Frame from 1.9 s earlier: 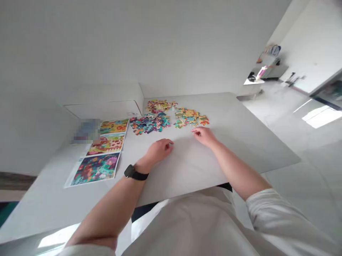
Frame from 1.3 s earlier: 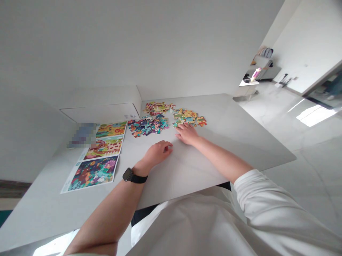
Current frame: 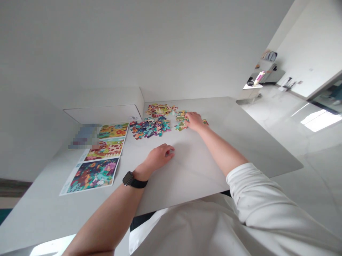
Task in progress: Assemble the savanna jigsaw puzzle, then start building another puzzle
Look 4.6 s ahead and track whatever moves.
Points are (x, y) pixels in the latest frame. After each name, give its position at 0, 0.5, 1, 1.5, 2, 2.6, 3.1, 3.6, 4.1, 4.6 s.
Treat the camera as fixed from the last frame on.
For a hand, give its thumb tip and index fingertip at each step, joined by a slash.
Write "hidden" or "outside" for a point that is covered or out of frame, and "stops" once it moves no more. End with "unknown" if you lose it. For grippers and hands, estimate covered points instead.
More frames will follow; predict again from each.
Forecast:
olive green puzzle piece: hidden (181, 118) (181, 119) (174, 136) (170, 142) (172, 143) (174, 141) (171, 145) (150, 138) (150, 144)
left hand: (172, 154)/(174, 152) (172, 155)/(174, 152) (172, 155)/(174, 152) (168, 141)/(167, 141) (168, 146)/(166, 146) (170, 147)/(168, 146) (166, 146)/(164, 138) (169, 149)/(171, 139) (150, 143)/(148, 132) (149, 149)/(150, 139)
right hand: (185, 121)/(184, 118) (182, 122)/(179, 118) (182, 122)/(179, 116) (178, 140)/(173, 128) (176, 145)/(174, 133) (176, 143)/(177, 141) (178, 140)/(179, 139) (174, 144)/(176, 142) (178, 140)/(178, 140) (178, 140)/(179, 140)

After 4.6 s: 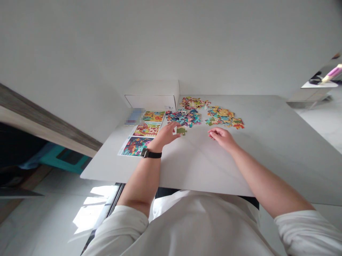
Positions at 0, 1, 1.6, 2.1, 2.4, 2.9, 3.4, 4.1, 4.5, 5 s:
yellow, green and red patterned puzzle piece: hidden hidden hidden hidden hidden (238, 123) (236, 121) (237, 117) (236, 115) (223, 122)
right hand: (208, 133)/(208, 133) (207, 133)/(208, 134) (207, 134)/(206, 134) (240, 123)/(237, 120) (240, 124)/(238, 122) (239, 126)/(239, 123) (236, 125)/(234, 123) (242, 119)/(243, 116) (237, 120)/(240, 118) (224, 126)/(228, 125)

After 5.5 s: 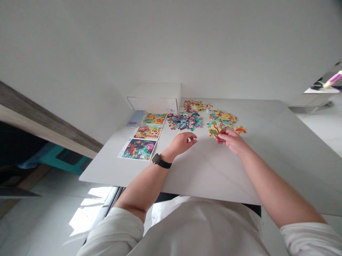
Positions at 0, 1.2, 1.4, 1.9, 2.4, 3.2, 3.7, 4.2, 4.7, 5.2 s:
yellow, green and red patterned puzzle piece: (215, 130) (235, 139) (234, 144) (231, 145) stops
left hand: (196, 141)/(196, 139) (171, 126)/(174, 123) (175, 127)/(176, 125) (176, 128)/(177, 126) (177, 129)/(178, 127) (178, 130)/(179, 127) (180, 130)/(181, 128) (181, 133)/(183, 132) stops
right hand: (217, 136)/(220, 134) (237, 140)/(235, 134) (234, 145)/(233, 140) (231, 147)/(233, 143) (231, 147)/(232, 143) (240, 136)/(237, 134) (234, 133)/(234, 127) (216, 132)/(214, 125) (218, 128)/(216, 124) (225, 128)/(226, 124)

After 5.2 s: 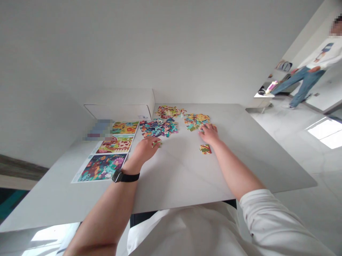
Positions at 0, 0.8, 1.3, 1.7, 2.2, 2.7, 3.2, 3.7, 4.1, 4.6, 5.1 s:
cream and turquoise puzzle piece: hidden (199, 131) (198, 132) (199, 132) (195, 128) (200, 130) (203, 128) (202, 131) (197, 133) (183, 137) (166, 143)
left hand: (158, 143)/(160, 141) (158, 144)/(160, 142) (158, 143)/(160, 141) (158, 143)/(161, 142) (158, 142)/(161, 140) (159, 142)/(162, 139) (157, 141)/(160, 138) (152, 141)/(155, 136) (153, 142)/(156, 138) (153, 143)/(157, 139) (156, 146)/(160, 142)
right hand: (199, 132)/(200, 128) (199, 132)/(198, 131) (198, 136)/(200, 132) (198, 136)/(198, 129) (196, 129)/(197, 122) (201, 130)/(202, 124) (203, 132)/(205, 127) (201, 131)/(204, 129) (197, 134)/(198, 128) (183, 143)/(184, 132) (167, 147)/(166, 138)

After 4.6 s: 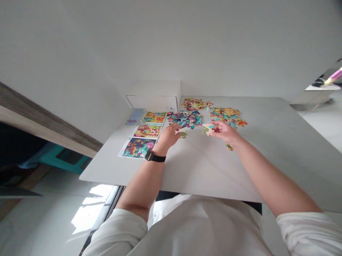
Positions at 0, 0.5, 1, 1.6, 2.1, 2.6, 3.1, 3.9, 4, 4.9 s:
cream and turquoise puzzle piece: (208, 129) (190, 134) stops
left hand: (179, 133)/(182, 129) (181, 136)/(185, 132) (181, 136)/(185, 133) (184, 136)/(187, 134) (184, 136)/(186, 130) (185, 137)/(187, 134) (185, 135)/(186, 134) (187, 132)/(188, 130) stops
right hand: (209, 135)/(210, 125) (191, 138)/(190, 130) (190, 137)/(189, 128) (191, 138)/(189, 133) (189, 139)/(187, 137) (193, 135)/(189, 130) (243, 117)/(239, 114) (240, 129)/(238, 126) (240, 129)/(237, 126) (230, 131)/(228, 129)

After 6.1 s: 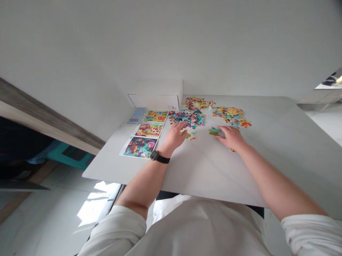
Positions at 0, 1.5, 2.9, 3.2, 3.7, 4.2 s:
sky blue and green puzzle piece: (215, 132) (220, 132) (209, 138) (203, 144) (185, 153) (187, 157)
left hand: (185, 131)/(187, 123) (186, 132)/(190, 126) (192, 133)/(192, 128) (200, 141)/(200, 139) (180, 150)/(181, 148) (184, 154)/(183, 152)
right hand: (216, 136)/(216, 127) (221, 129)/(221, 127) (212, 137)/(212, 132) (205, 144)/(204, 137) (207, 141)/(205, 138) (208, 140)/(206, 138)

